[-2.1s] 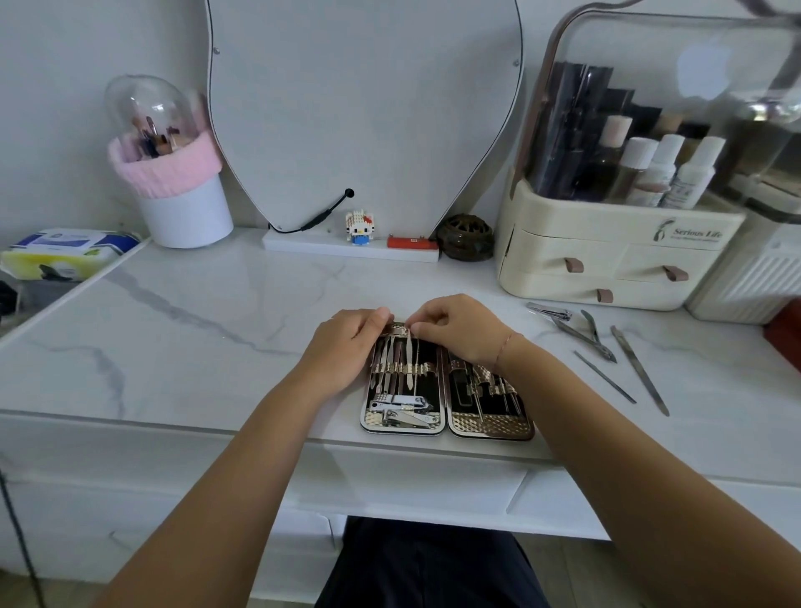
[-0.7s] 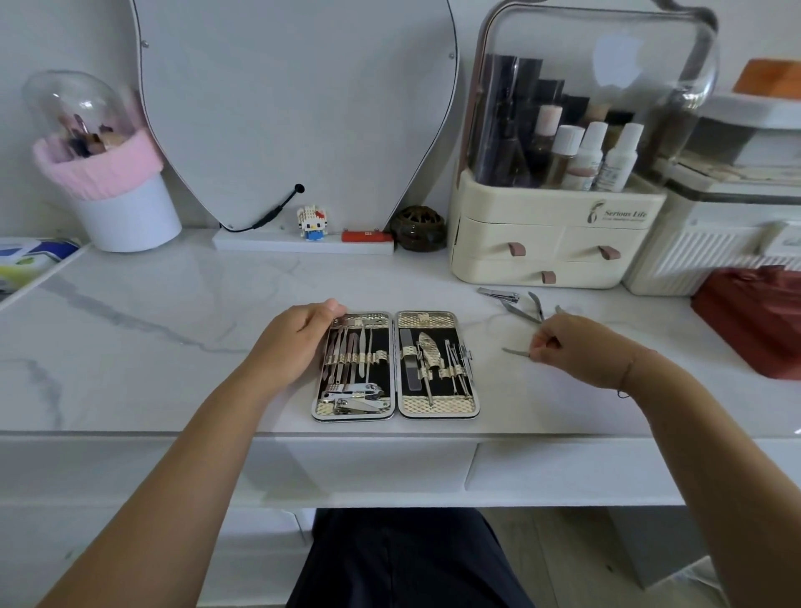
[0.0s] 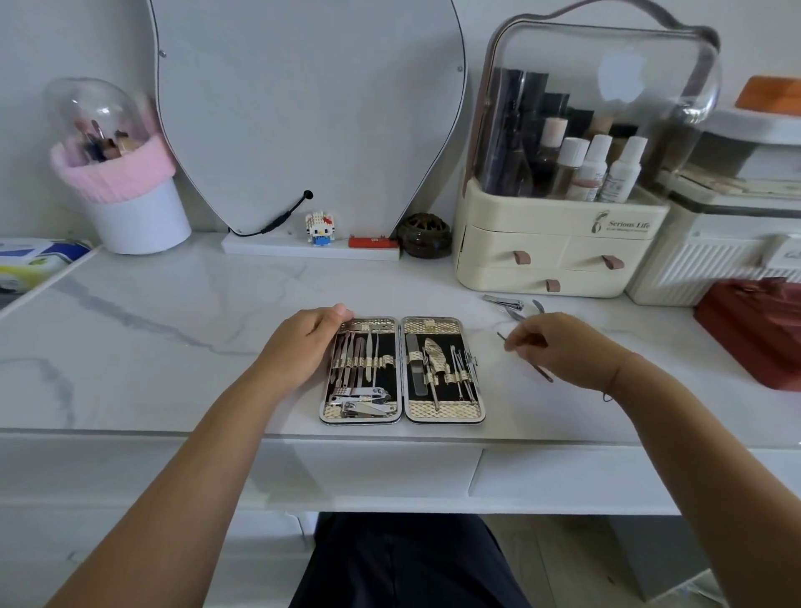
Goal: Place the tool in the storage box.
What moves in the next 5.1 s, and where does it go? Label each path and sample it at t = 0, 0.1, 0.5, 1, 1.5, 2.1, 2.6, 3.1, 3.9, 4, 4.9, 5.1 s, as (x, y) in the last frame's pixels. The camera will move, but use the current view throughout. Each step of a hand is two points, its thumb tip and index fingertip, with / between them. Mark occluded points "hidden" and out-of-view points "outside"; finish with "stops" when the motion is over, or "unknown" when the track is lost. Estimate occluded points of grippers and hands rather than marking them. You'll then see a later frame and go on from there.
thin metal manicure pick: (524, 356) (492, 337) (386, 341) (382, 349) (382, 354) stops
flat metal nail file: (560, 339) (560, 339) (560, 339) (560, 339) (560, 339) (586, 353) (596, 363) (598, 357) (414, 301) (403, 308) (388, 351) (389, 356)
right hand: (519, 344)/(507, 349) (486, 329)/(486, 339) (385, 313)/(386, 297) (378, 313)/(380, 317) (388, 312)/(385, 332) (567, 337)/(585, 343) (580, 353)/(583, 359) (581, 354)/(585, 359) (416, 300)/(422, 261) (406, 302)/(411, 267) (387, 310)/(384, 313) (390, 307)/(391, 315)

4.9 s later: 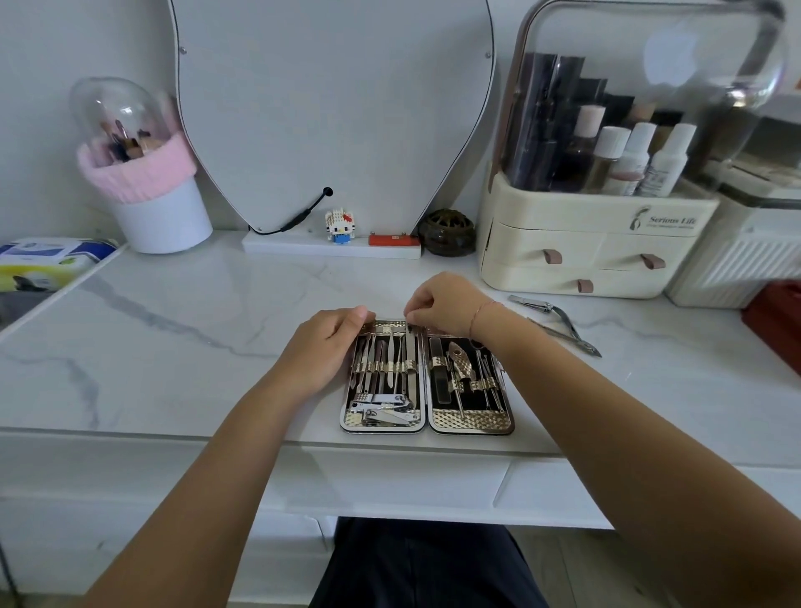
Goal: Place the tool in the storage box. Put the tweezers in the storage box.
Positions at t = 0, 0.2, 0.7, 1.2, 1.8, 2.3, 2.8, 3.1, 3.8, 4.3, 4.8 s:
metal cuticle nipper: (568, 333) (568, 333) (568, 333) (568, 333) (568, 333) (568, 333) (569, 334) (570, 334) (531, 344) (485, 337) (475, 343)
left hand: (363, 304)/(377, 314) (363, 304)/(377, 314) (363, 304)/(377, 314) (363, 305)/(378, 313) (364, 305)/(380, 317) (363, 306)/(377, 315) (361, 306)/(378, 313) (363, 307)/(379, 315) (447, 315)/(449, 320) (474, 361)/(459, 352) (471, 346)/(470, 343)
right hand: (408, 311)/(405, 315) (411, 308)/(412, 316) (414, 309)/(413, 313) (407, 314)/(414, 322) (406, 313)/(415, 321) (416, 302)/(419, 306) (557, 317)/(570, 323) (557, 315)/(574, 329) (539, 311)/(527, 317) (499, 297)/(485, 302) (491, 309)/(477, 306)

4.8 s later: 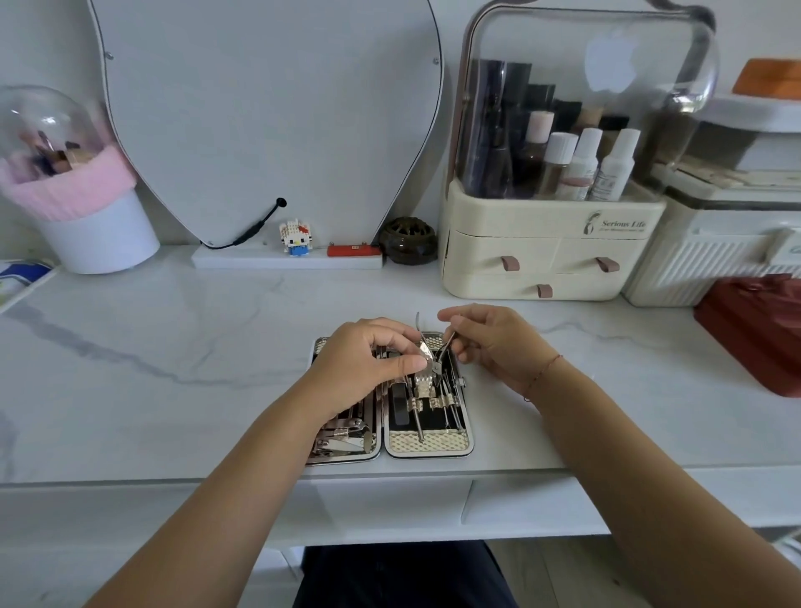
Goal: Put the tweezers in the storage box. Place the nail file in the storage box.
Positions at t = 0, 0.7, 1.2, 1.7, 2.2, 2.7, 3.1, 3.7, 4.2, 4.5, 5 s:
metal cuticle nipper: (436, 356) (430, 357) (427, 365) (424, 379) (423, 384) stops
small silver nail clipper: (489, 317) (489, 317) (489, 317) (489, 317) (489, 317) (489, 317) (489, 317) (489, 317) (489, 311) (461, 308) (402, 320)
left hand: (429, 361)/(427, 358) (427, 358)/(426, 357) (425, 354)/(422, 357) (422, 355)/(419, 357) (410, 332)/(420, 329) (353, 328)/(362, 321) (356, 328)/(364, 326) (354, 327)/(365, 326) (354, 324)/(365, 327) (367, 313)/(377, 310) (395, 323)/(408, 313)
right hand: (451, 319)/(437, 317) (447, 318)/(434, 316) (435, 333)/(424, 335) (426, 358)/(420, 334) (407, 358)/(419, 363) (408, 356)/(418, 365) (423, 357)/(437, 362) (417, 362)/(435, 364) (499, 313)/(497, 310) (469, 307)/(470, 300) (410, 328)/(412, 322)

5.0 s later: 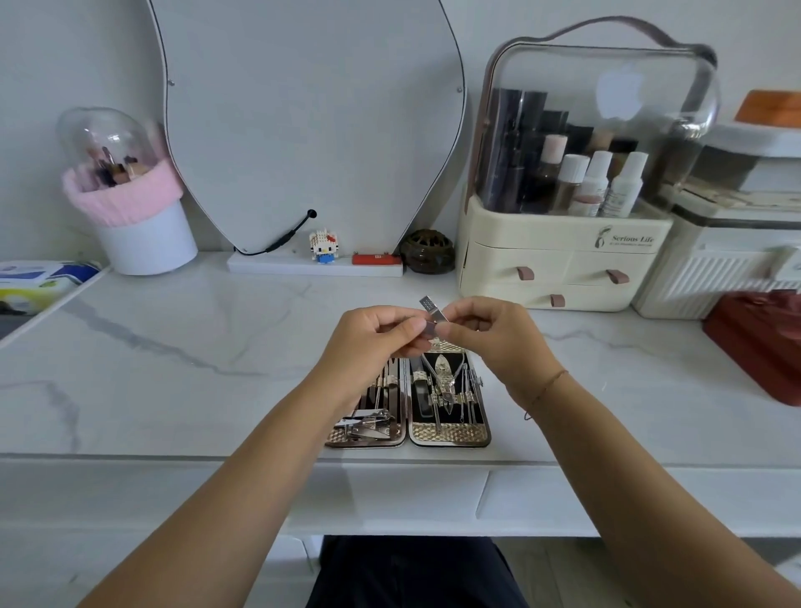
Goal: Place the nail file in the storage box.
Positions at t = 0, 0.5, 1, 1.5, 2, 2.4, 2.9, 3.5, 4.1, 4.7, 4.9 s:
small silver nail clipper: (433, 315) (429, 322) (466, 337) (461, 339) (446, 339) (436, 341) (426, 343) (431, 342) (442, 353) (454, 372) (454, 372)
left hand: (420, 323)/(432, 314) (406, 324)/(412, 318) (377, 325)/(381, 320) (375, 331)/(384, 328) (373, 328)/(381, 329) (372, 328)/(382, 329) (372, 327)/(382, 328) (372, 326)/(380, 329) (359, 317)/(371, 330) (335, 350)/(342, 360) (337, 347)/(337, 341)
right hand: (434, 328)/(435, 323) (449, 304)/(441, 308) (497, 307)/(485, 319) (491, 311)/(482, 323) (472, 312)/(464, 324) (461, 327)/(452, 325) (441, 337)/(433, 335) (454, 337)/(435, 334) (456, 338)/(453, 338) (485, 370)/(479, 355) (482, 383)/(468, 373)

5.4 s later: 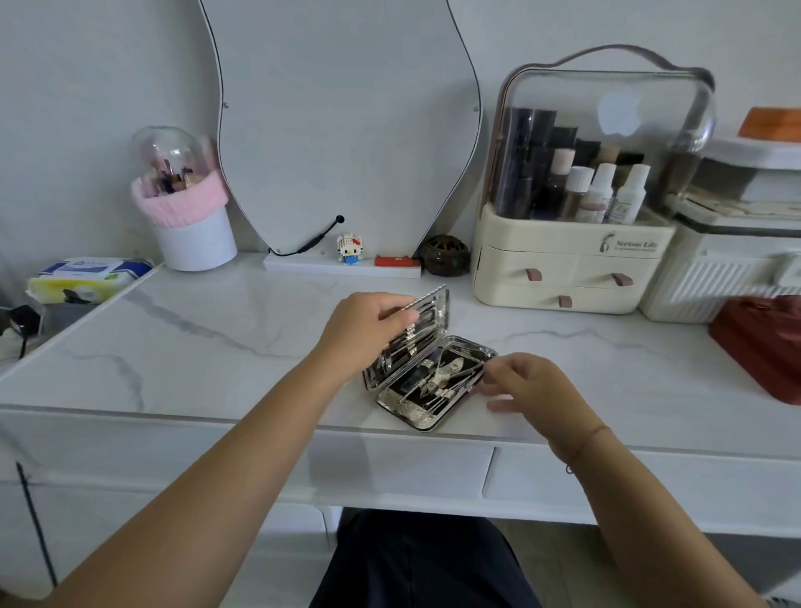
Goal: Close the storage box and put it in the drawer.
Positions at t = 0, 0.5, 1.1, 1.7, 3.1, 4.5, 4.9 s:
gold manicure case: (425, 364) (431, 363) (421, 367) (423, 370) (433, 383) (433, 383) (424, 367)
white vanity drawer: (651, 490) (651, 490) (651, 490) (651, 490) (753, 515) outside outside
left hand: (417, 311)/(416, 294) (429, 386)/(432, 354) (405, 389)/(415, 359) (432, 403)/(430, 360) (570, 485)/(546, 421) (669, 588)/(594, 593) (384, 364)/(364, 373)
right hand: (489, 363)/(481, 375) (481, 376)/(482, 352) (463, 385)/(450, 369) (480, 387)/(471, 367) (640, 537)/(622, 525) (766, 560)/outside (487, 348)/(494, 377)

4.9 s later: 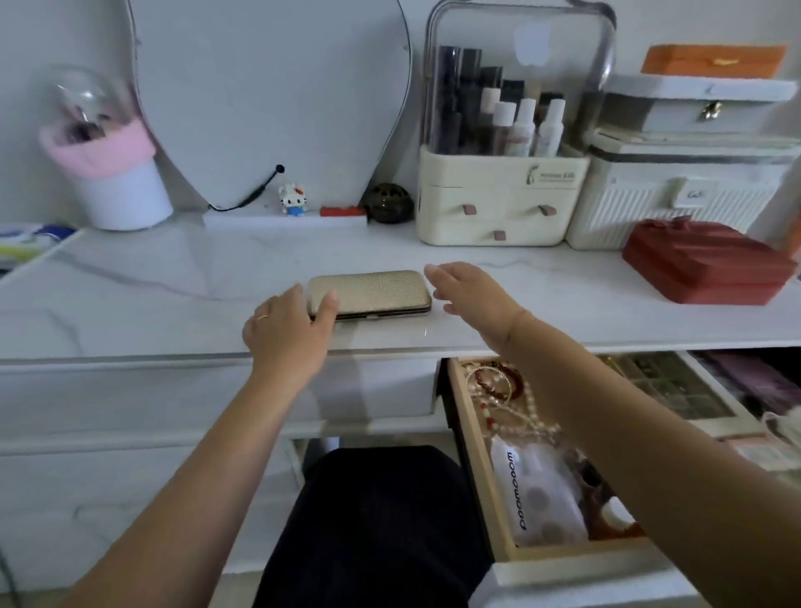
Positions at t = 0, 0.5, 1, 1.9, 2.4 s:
gold manicure case: (369, 295) (439, 295) (670, 376) (680, 385) (680, 385)
white vanity drawer: (688, 570) (688, 570) (688, 570) (688, 570) (786, 508)
left hand: (329, 291)/(311, 306) (392, 292)/(394, 303) (636, 380)/(639, 381) (712, 471)/(627, 374) (629, 496)/(605, 362)
right hand: (423, 265)/(433, 297) (487, 290)/(481, 281) (733, 381)/(718, 360) (722, 474)/(687, 371) (658, 487)/(655, 362)

